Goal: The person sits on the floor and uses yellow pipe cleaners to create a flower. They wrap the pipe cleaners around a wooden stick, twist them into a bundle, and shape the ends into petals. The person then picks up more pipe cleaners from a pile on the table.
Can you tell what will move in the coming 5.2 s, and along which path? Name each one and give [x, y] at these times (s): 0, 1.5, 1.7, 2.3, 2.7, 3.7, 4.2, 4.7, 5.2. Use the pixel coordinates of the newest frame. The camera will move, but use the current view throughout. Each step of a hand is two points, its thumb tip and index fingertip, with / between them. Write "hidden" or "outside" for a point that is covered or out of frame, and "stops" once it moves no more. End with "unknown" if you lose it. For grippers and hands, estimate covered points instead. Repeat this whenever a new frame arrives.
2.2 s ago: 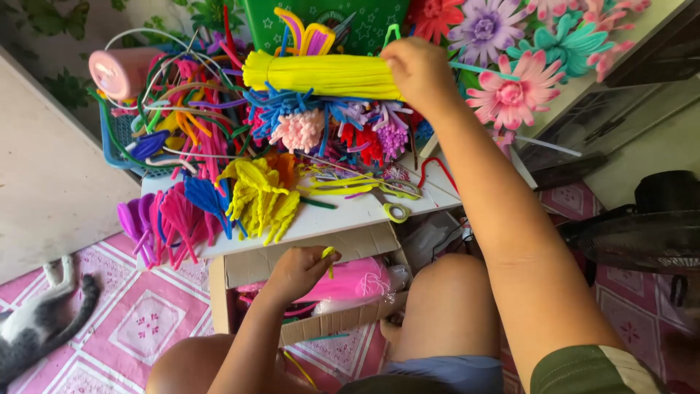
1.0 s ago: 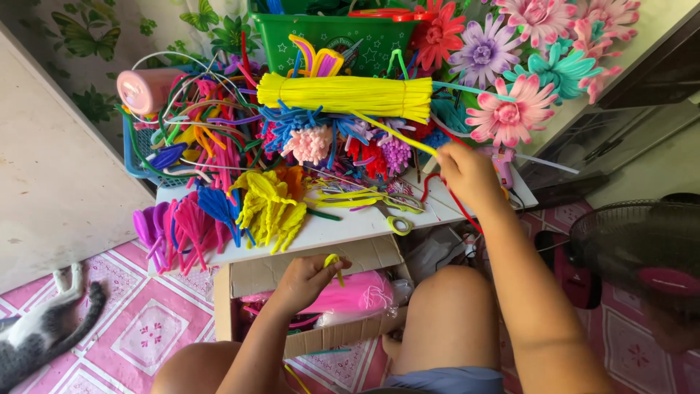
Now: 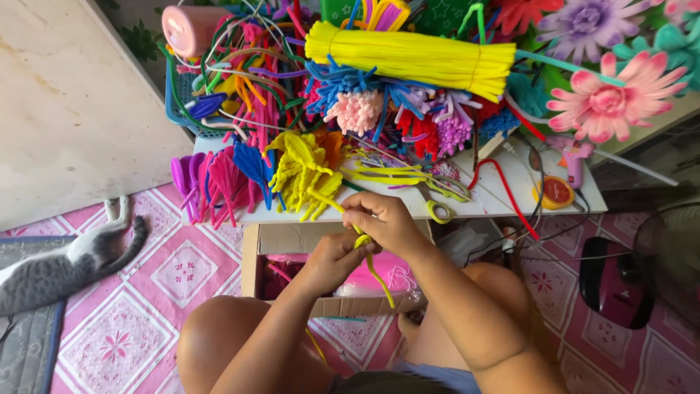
folded yellow pipe cleaner bunch: [361, 240] [318, 216] [336, 221] [314, 218] [350, 234] [349, 238] [348, 245] [377, 255] [386, 269]
long yellow pipe cleaner: [359, 235] [366, 244] [372, 252] [378, 206] [364, 251] [358, 247] [363, 240] [396, 227] [397, 222]
left hand: [375, 246]/[361, 265] [326, 219]/[337, 218] [339, 223]/[345, 216] [316, 219]/[317, 211] [351, 235]/[351, 226] [349, 239]/[348, 235] [347, 244]/[348, 237] [387, 256]/[386, 265] [391, 264]/[389, 277]
right hand: [345, 214]/[339, 209] [355, 237]/[351, 232] [353, 225]/[351, 220] [448, 187]/[423, 182] [359, 210]/[346, 198] [356, 216]/[342, 222] [361, 211]/[349, 219] [437, 181]/[423, 182] [484, 189]/[464, 168]

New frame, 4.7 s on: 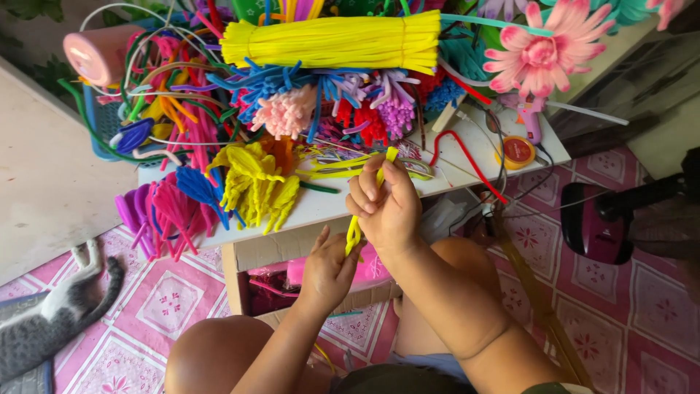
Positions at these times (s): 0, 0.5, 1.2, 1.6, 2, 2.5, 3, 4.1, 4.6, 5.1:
folded yellow pipe cleaner bunch: [349, 248] [361, 261] [345, 271] [347, 264] [340, 277] [337, 296] [344, 269] [346, 281] [328, 264] [329, 264]
long yellow pipe cleaner: [358, 219] [363, 212] [359, 251] [346, 245] [343, 249] [372, 281] [341, 233] [339, 257] [325, 246] [325, 247]
left hand: [359, 248]/[360, 257] [365, 254]/[366, 267] [353, 265]/[351, 278] [352, 251]/[353, 252] [347, 251]/[352, 259] [345, 271]/[352, 278] [349, 256]/[345, 258] [347, 269]/[343, 277] [324, 255]/[326, 257] [323, 254]/[327, 254]
right hand: [385, 165]/[370, 169] [419, 169]/[398, 150] [367, 251]/[365, 249] [355, 242]/[363, 241] [358, 240]/[361, 243] [360, 261]/[363, 262] [354, 246]/[369, 249] [368, 258]/[369, 258] [433, 204]/[435, 205] [407, 165]/[407, 173]

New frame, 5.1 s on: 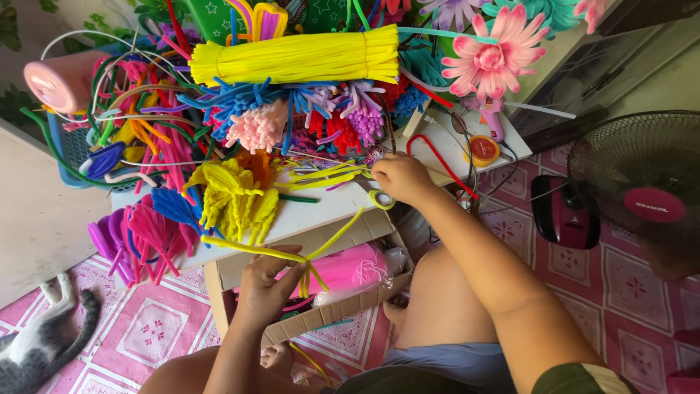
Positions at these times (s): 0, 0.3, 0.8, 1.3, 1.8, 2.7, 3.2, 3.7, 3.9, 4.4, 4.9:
folded yellow pipe cleaner bunch: [310, 276] [309, 271] [305, 261] [309, 267] [315, 267] [310, 278] [311, 287] [292, 260] [302, 287] [291, 269] [300, 266]
long yellow pipe cleaner: [305, 259] [302, 255] [294, 240] [294, 241] [302, 246] [300, 248] [308, 256] [282, 234] [299, 252] [284, 242] [288, 240]
thin wooden stick: [334, 160] [350, 163] [376, 201] [277, 252] [285, 254] [309, 248] [310, 262] [295, 247] [304, 259] [294, 239] [286, 242]
left hand: [303, 267]/[307, 266] [302, 261]/[307, 258] [294, 247]/[294, 243] [300, 246]/[297, 246] [309, 250]/[308, 249] [298, 245]/[296, 254] [311, 259]/[310, 262] [281, 230]/[279, 239] [302, 253]/[300, 256] [280, 240]/[283, 247] [288, 242]/[288, 248]
right hand: [380, 173]/[381, 181] [365, 166]/[365, 168] [400, 202]/[391, 198] [325, 232]/[318, 236] [318, 239]/[312, 236] [318, 238]/[312, 240] [327, 235]/[334, 234] [316, 253]/[312, 255] [312, 244]/[307, 248] [311, 263]/[311, 265] [325, 248]/[327, 254]

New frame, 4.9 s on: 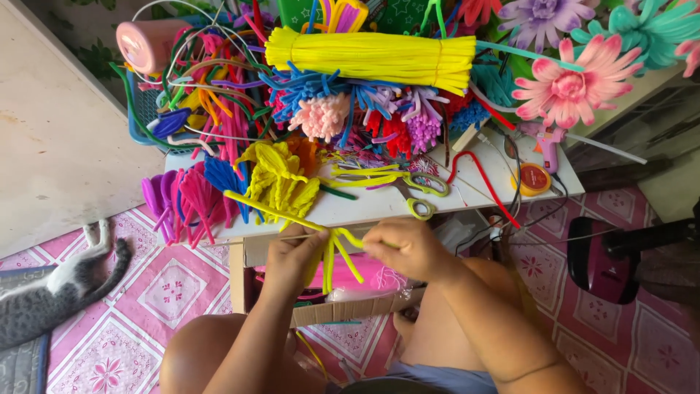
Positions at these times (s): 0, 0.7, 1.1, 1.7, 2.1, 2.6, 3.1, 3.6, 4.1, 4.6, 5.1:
folded yellow pipe cleaner bunch: [331, 258] [326, 263] [334, 263] [334, 262] [339, 283] [336, 281] [341, 253] [335, 277] [335, 256] [352, 259] [354, 265]
long yellow pipe cleaner: [327, 231] [325, 234] [331, 238] [331, 237] [344, 254] [338, 253] [333, 232] [335, 251] [329, 232] [340, 234] [344, 246]
thin wooden stick: [326, 232] [335, 235] [332, 240] [331, 239] [345, 256] [349, 256] [319, 239] [330, 251] [318, 239] [345, 238] [350, 245]
left hand: [324, 233]/[323, 239] [321, 235]/[321, 242] [326, 239]/[326, 246] [324, 239]/[324, 246] [345, 254]/[343, 261] [338, 249]/[336, 255] [327, 233]/[329, 239] [337, 249]/[335, 258] [327, 234]/[328, 242] [345, 238]/[344, 243] [327, 246]/[333, 238]
right hand: [364, 246]/[364, 252] [350, 262]/[347, 265] [372, 242]/[371, 247] [363, 249]/[365, 256] [370, 238]/[374, 245] [359, 241]/[354, 245] [354, 239]/[351, 242] [362, 251]/[355, 248] [367, 244]/[352, 224] [353, 238]/[341, 223] [358, 247]/[350, 243]

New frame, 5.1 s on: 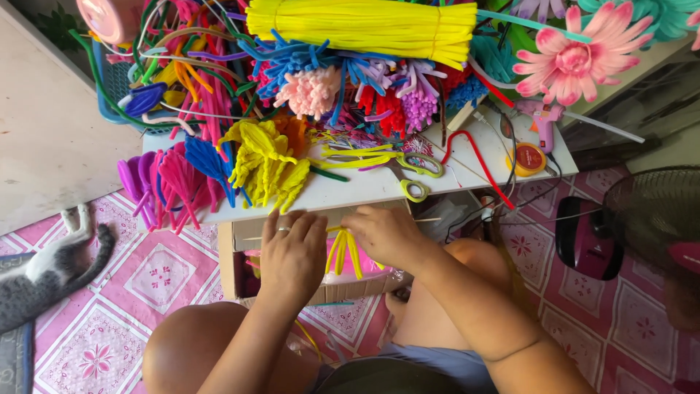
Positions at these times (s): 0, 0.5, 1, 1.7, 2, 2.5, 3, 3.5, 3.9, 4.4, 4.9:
folded yellow pipe cleaner bunch: [346, 250] [358, 258] [366, 247] [372, 250] [388, 298] [378, 259] [376, 243] [386, 298] [376, 259] [369, 241] [385, 288]
long yellow pipe cleaner: [336, 230] [349, 231] [358, 230] [361, 234] [362, 274] [363, 238] [366, 227] [362, 279] [361, 240] [358, 228] [364, 275]
thin wooden stick: [341, 229] [354, 228] [364, 227] [363, 232] [351, 292] [366, 240] [367, 223] [352, 294] [368, 237] [362, 226] [360, 278]
left hand: [318, 230]/[324, 222] [346, 242]/[349, 250] [340, 252]/[344, 247] [343, 262]/[349, 261] [343, 261]/[346, 264] [342, 256]/[344, 257] [357, 262]/[355, 269] [346, 253]/[341, 269] [345, 254]/[342, 270] [347, 254]/[347, 269] [345, 264]/[340, 274]
right hand: [350, 230]/[342, 227] [357, 223]/[353, 232] [368, 224]/[370, 227] [373, 226]/[375, 229] [372, 268]/[367, 274] [377, 230]/[375, 236] [378, 219]/[384, 225] [374, 273]/[371, 277] [375, 232]/[370, 236] [375, 223]/[370, 225] [373, 266]/[374, 266]

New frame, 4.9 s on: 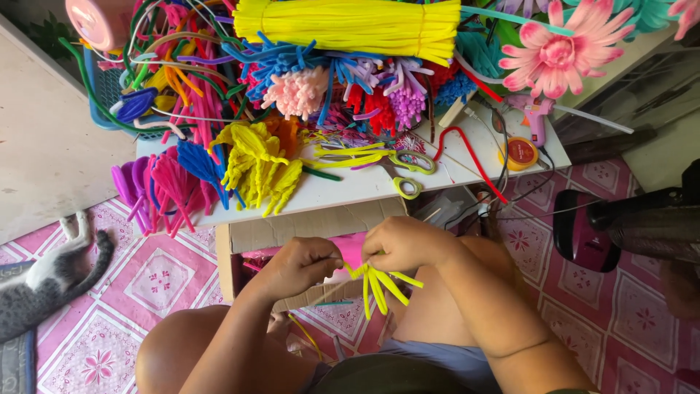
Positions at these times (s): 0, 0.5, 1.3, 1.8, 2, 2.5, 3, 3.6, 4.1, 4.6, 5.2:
folded yellow pipe cleaner bunch: [381, 285] [362, 263] [377, 291] [344, 236] [340, 228] [326, 218] [319, 221] [329, 236] [335, 237] [306, 229] [300, 222]
long yellow pipe cleaner: [359, 271] [352, 241] [357, 274] [337, 226] [334, 221] [317, 204] [313, 202] [333, 214] [331, 216] [296, 208] [285, 208]
thin wooden stick: [355, 275] [357, 240] [340, 286] [346, 226] [341, 221] [311, 201] [306, 198] [310, 211] [332, 216] [338, 216] [355, 143]
left hand: [339, 261]/[335, 272] [335, 244]/[338, 256] [340, 272]/[344, 281] [314, 235]/[313, 243] [315, 232]/[313, 238] [297, 202]/[299, 212] [298, 203]/[300, 209] [311, 210]/[311, 210] [327, 217]/[326, 221] [305, 212]/[299, 219] [295, 211]/[285, 206]
right hand: [368, 263]/[369, 263] [365, 234]/[358, 239] [370, 265]/[362, 269] [354, 224]/[356, 228] [353, 220]/[345, 216] [338, 206]/[330, 203] [331, 204]/[324, 205] [359, 217]/[353, 218] [345, 219]/[339, 223] [361, 222]/[352, 219] [340, 178]/[342, 156]

